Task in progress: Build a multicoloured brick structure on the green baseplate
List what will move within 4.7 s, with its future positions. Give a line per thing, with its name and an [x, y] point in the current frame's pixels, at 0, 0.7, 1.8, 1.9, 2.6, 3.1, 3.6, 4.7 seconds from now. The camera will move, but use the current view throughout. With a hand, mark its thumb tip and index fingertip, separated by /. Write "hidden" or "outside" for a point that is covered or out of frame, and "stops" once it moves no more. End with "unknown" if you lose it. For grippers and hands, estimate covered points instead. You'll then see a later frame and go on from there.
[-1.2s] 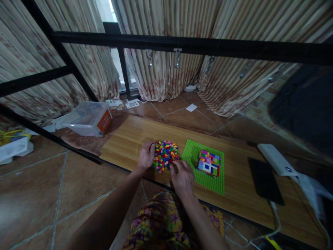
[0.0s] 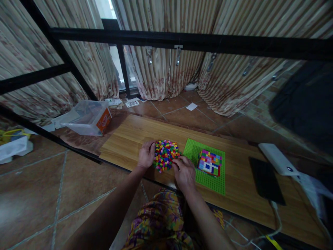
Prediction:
small red toy brick: [173, 162] [200, 164] [208, 158] [210, 159] [209, 161] hidden hidden hidden
small toy brick: hidden hidden hidden hidden hidden hidden [170, 157] [193, 159]
right hand: [174, 164]/[172, 162] [203, 169]/[198, 164] [209, 160]/[210, 158] [210, 160]/[211, 156] [208, 160]/[211, 156] [211, 166]/[207, 162] [173, 161]/[167, 159] [196, 162]/[191, 158]

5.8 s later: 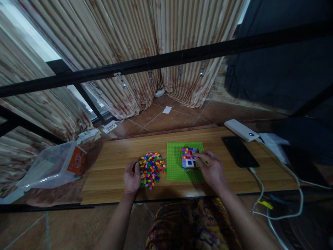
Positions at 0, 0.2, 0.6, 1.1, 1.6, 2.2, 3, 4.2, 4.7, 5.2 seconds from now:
small toy brick: hidden hidden hidden hidden hidden hidden [149, 166] [195, 156] [195, 156] hidden
right hand: [196, 158]/[193, 156] [193, 157]/[191, 157] [192, 156]/[193, 155] [191, 157]/[194, 157] [199, 161]/[199, 160] [154, 162]/[151, 162] [150, 166]/[148, 168] [197, 159]/[194, 158] [199, 162]/[193, 159] [190, 176]/[185, 172]

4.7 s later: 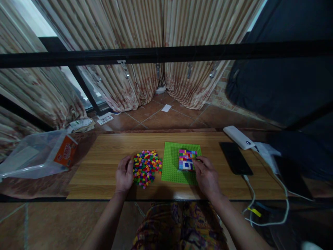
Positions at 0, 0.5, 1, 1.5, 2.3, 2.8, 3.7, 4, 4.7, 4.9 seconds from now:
small toy brick: hidden hidden hidden hidden [157, 173] [156, 168] [171, 171] [201, 163] [196, 161] [196, 161]
right hand: [196, 165]/[190, 161] [186, 180]/[182, 175] [143, 191]/[140, 191] [148, 185]/[147, 187] [160, 177]/[155, 172] [158, 169]/[154, 168] [172, 174]/[170, 173] [202, 165]/[200, 164] [196, 161]/[198, 161] [196, 161]/[198, 161]

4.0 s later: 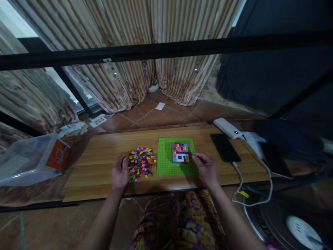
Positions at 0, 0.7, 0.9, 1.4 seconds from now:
right hand: [193, 156]/[192, 156] [188, 153]/[190, 153] [188, 153]/[191, 153] [199, 153]/[200, 155]

